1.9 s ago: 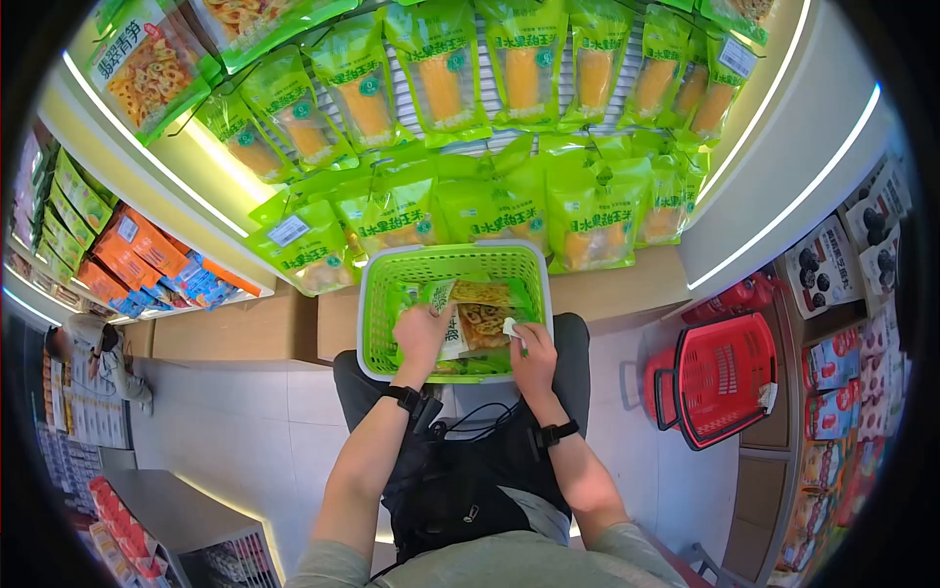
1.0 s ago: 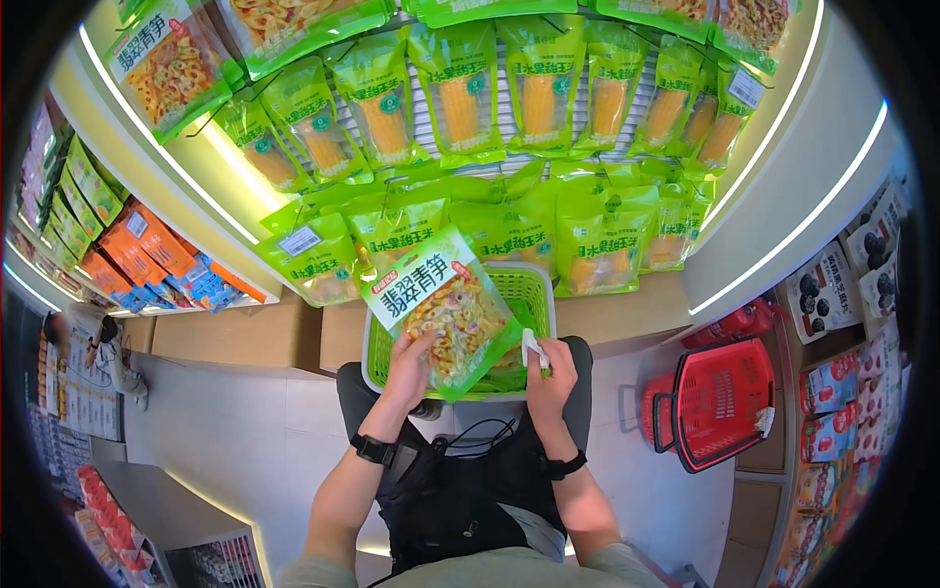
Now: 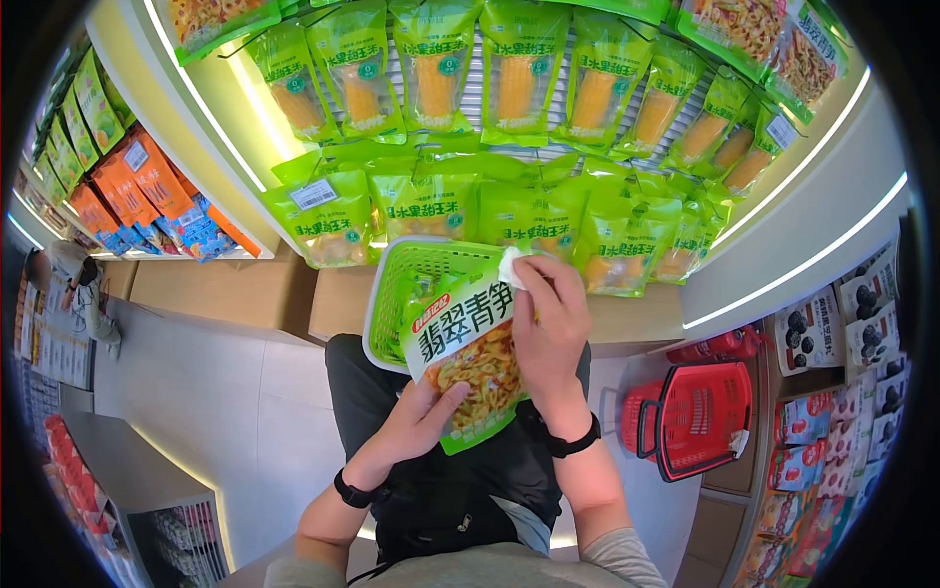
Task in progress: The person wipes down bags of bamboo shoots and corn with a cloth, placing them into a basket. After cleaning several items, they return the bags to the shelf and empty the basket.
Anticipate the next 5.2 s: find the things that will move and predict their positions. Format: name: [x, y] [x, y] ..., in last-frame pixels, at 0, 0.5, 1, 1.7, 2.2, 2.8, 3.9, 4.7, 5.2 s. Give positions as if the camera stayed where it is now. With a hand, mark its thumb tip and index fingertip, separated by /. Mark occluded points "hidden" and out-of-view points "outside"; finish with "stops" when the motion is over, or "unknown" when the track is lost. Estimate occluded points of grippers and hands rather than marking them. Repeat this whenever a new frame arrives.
small white wiping cloth: [510, 266] [450, 368] [445, 399] [490, 366] [438, 400] [522, 337] [526, 335] [525, 336] [516, 334]
green bag of bamboo shoots: [470, 353] [435, 316] [419, 310] [418, 321] [428, 304] [594, 183] [785, 17] stops
left hand: [465, 387]/[468, 350] [431, 364]/[428, 321] [404, 355]/[397, 312] [400, 354]/[408, 318] [420, 353]/[408, 308] [577, 232]/[567, 168] [789, 1]/outside stops
right hand: [521, 296]/[511, 274] [472, 388]/[461, 366] [465, 410]/[454, 394] [499, 390]/[494, 366] [459, 426]/[446, 397] [526, 348]/[524, 338] [531, 344]/[529, 333] [526, 347]/[525, 334] [518, 343]/[514, 331]

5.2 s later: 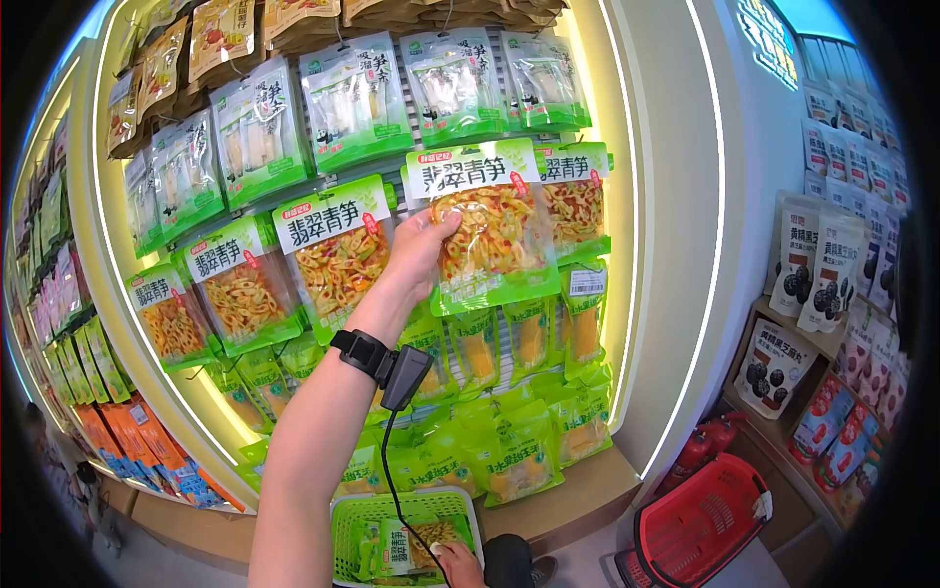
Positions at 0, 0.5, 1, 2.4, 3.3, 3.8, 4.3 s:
small white wiping cloth: [438, 548] [438, 549] [437, 548] [438, 544] [430, 544] [386, 543] [323, 543]
green bag of bamboo shoots: [420, 544] [420, 544] [420, 544] [404, 539] [369, 533] [360, 545] [362, 544]
left hand: [459, 213]/[462, 208] [447, 220]/[448, 216] [427, 270]/[411, 262] [406, 551]/[404, 546] [359, 545]/[373, 537] [377, 569]/[365, 544] [369, 579]/[362, 554]
right hand: [440, 554]/[437, 547] [440, 551]/[441, 545] [440, 554]/[437, 547] [447, 550]/[442, 543] [437, 550]/[433, 542] [398, 554]/[388, 542] [346, 550]/[334, 535]

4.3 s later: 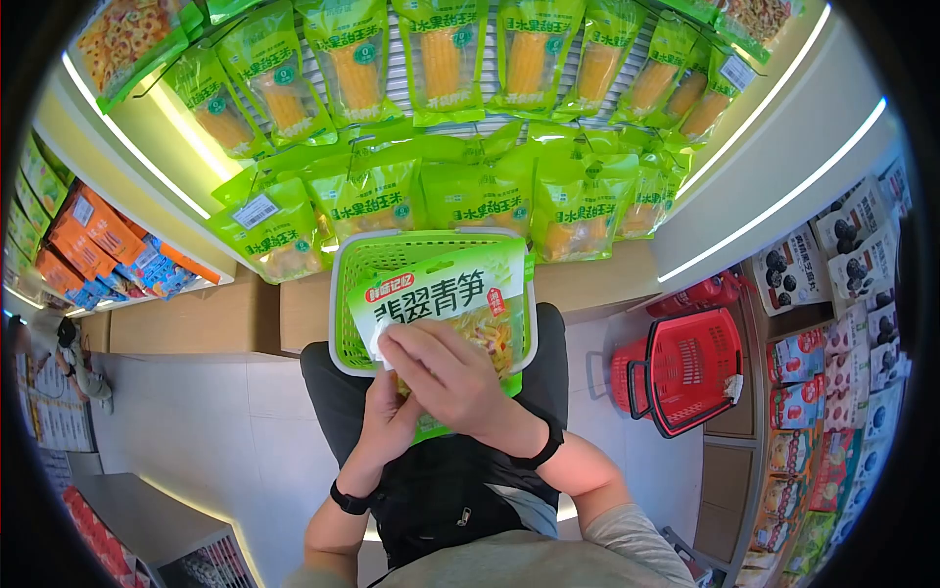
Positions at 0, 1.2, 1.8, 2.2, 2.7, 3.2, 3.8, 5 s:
small white wiping cloth: [383, 345] [403, 409] hidden hidden hidden [486, 346] stops
green bag of bamboo shoots: [445, 335] [390, 323] [435, 359] [439, 368] [437, 347] [483, 13] outside outside
left hand: [430, 387]/[418, 343] [388, 379]/[358, 335] [418, 382]/[408, 359] [420, 389]/[414, 383] [412, 373]/[407, 359] [412, 39]/[394, 16] unknown
right hand: [423, 352]/[407, 328] [430, 425]/[413, 401] [464, 369]/[457, 359] [483, 370]/[476, 351] [500, 367]/[488, 349] [483, 347]/[485, 337] stops

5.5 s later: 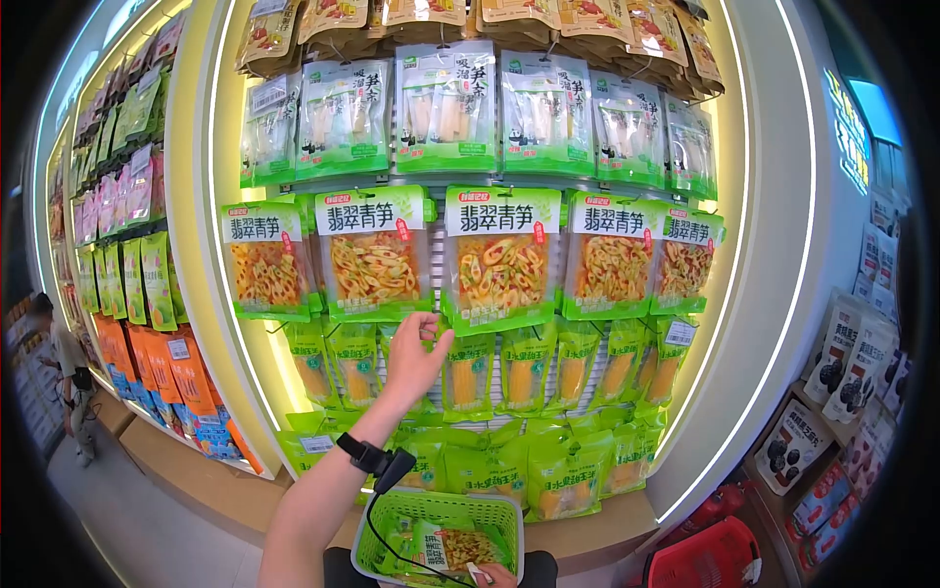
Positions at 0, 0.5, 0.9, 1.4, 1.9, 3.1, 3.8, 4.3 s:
small white wiping cloth: [474, 570] [476, 569] [476, 572] [477, 570] hidden [477, 566] [489, 566] [460, 537]
green bag of bamboo shoots: [457, 550] [457, 550] [457, 550] [457, 550] [457, 550] [467, 541] [431, 519] [434, 547]
left hand: [450, 330]/[431, 319] [116, 527]/[89, 426] outside/[172, 562] outside/[195, 553] [397, 528]/[395, 513] [471, 560]/[465, 555] [427, 535]/[430, 531] [411, 541]/[418, 530]

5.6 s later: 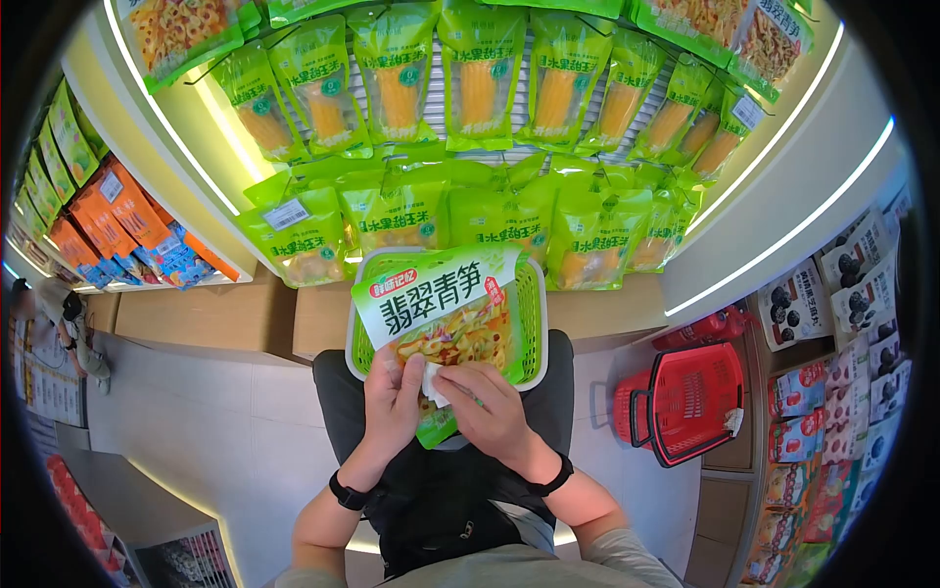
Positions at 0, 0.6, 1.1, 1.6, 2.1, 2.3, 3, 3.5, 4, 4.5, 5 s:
small white wiping cloth: [433, 384] [483, 346] [437, 342] [516, 316] [504, 335] [504, 336] [504, 336] [507, 335] [508, 333] [509, 332] [519, 333]
green bag of bamboo shoots: [448, 335] [421, 335] [446, 350] [443, 327] outside outside outside outside stops
green bag of bamboo shoots: [473, 329] [473, 329] [473, 329] [473, 329] [473, 329] [473, 329] [473, 329] [473, 329] [473, 329] [484, 317] [459, 307]
left hand: [417, 359]/[415, 333] [399, 356]/[396, 328] [420, 365]/[419, 346] [399, 347]/[393, 346] outside outside outside [264, 36]/[246, 26] [431, 348]/[417, 338] [468, 332]/[456, 324] [436, 320]/[435, 313]
right hand: [469, 381]/[457, 364] [493, 360]/[488, 344] [456, 354]/[444, 337] [519, 326]/[515, 312] [507, 346]/[509, 330] [508, 347]/[510, 329] [506, 347]/[508, 334] [515, 345]/[513, 335] [515, 344]/[516, 332] [516, 342]/[516, 331] [524, 341]/[526, 329]

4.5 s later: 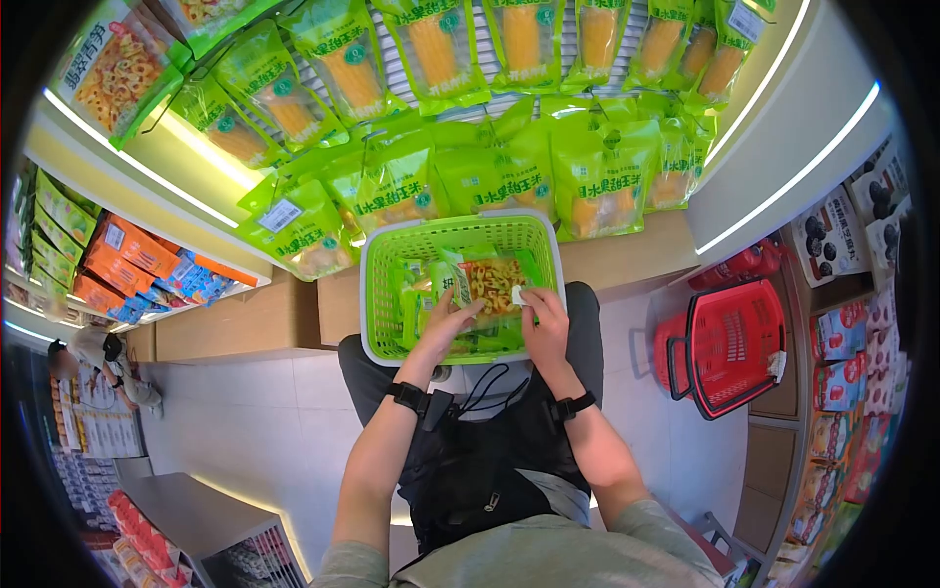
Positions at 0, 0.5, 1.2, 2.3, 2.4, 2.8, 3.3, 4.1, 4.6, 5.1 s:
small white wiping cloth: [519, 295] [530, 296] [490, 319] [414, 398] [406, 362] [393, 371] [362, 356] [441, 432] [413, 404] [465, 329]
green bag of bamboo shoots: [482, 287] [450, 282] [425, 301] [449, 340] [467, 350] [466, 364] [471, 370] [404, 344] [389, 319] [383, 322]
left hand: [478, 300]/[467, 292] [443, 293]/[443, 285] [408, 330]/[413, 308] [371, 365]/[407, 330] [377, 369]/[419, 336] [361, 379]/[411, 344] [397, 397]/[411, 368] [342, 371]/[353, 334] [337, 375]/[340, 341] [329, 367]/[333, 333]
right hand: [528, 305]/[526, 294] [537, 303]/[536, 290] [508, 332]/[496, 318] [447, 408]/[420, 387] [442, 391]/[410, 366] [440, 419]/[411, 397] [418, 384]/[385, 350] [483, 441]/[449, 425] [442, 423]/[417, 404] [483, 349]/[464, 333]

